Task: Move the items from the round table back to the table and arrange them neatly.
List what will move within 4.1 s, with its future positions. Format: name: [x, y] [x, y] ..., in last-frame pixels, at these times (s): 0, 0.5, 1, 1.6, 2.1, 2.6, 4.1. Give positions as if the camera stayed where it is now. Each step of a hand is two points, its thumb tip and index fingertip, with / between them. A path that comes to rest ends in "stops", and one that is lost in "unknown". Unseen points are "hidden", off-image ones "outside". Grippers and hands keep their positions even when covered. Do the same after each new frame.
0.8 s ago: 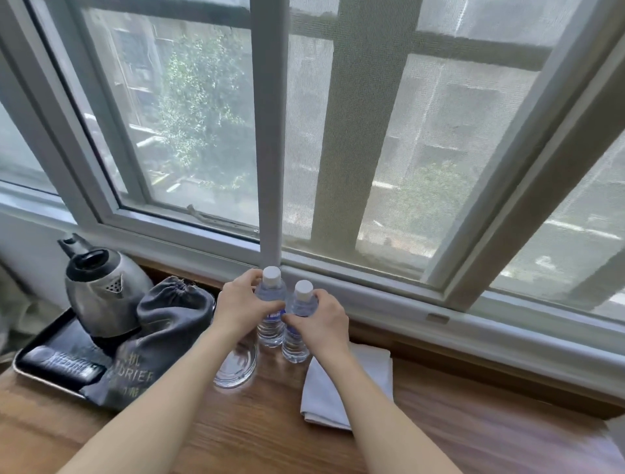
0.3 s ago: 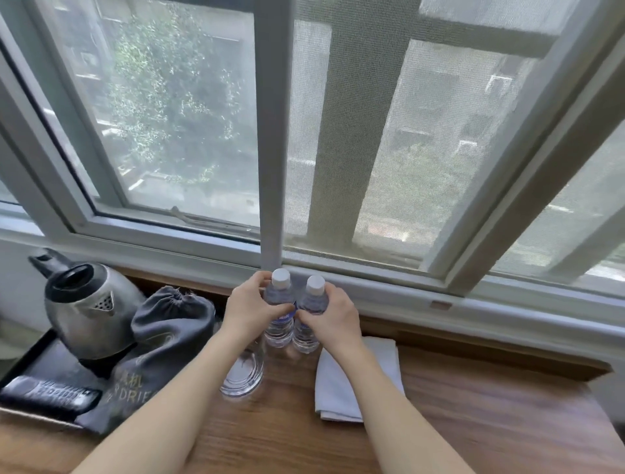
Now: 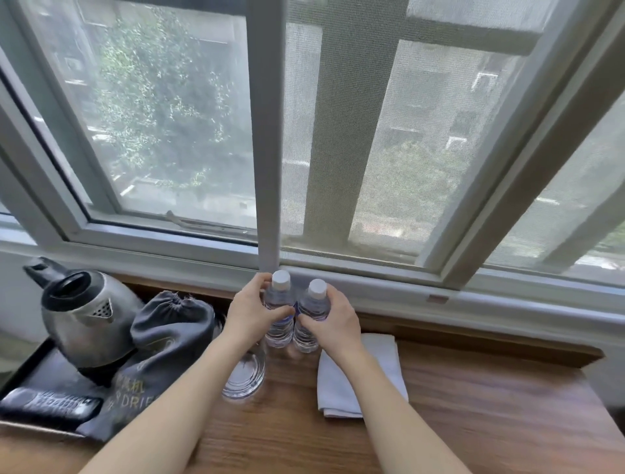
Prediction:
left hand: [294, 310]/[278, 282] [288, 330]/[271, 288] [286, 328]/[274, 297] [282, 328]/[275, 298] [283, 328]/[275, 299] [283, 331]/[274, 300] [284, 332]/[269, 293]
right hand: [298, 316]/[312, 289] [299, 338]/[313, 303] [292, 331]/[313, 306] [298, 330]/[316, 301] [302, 335]/[316, 308] [301, 339]/[317, 316] [307, 338]/[319, 313]

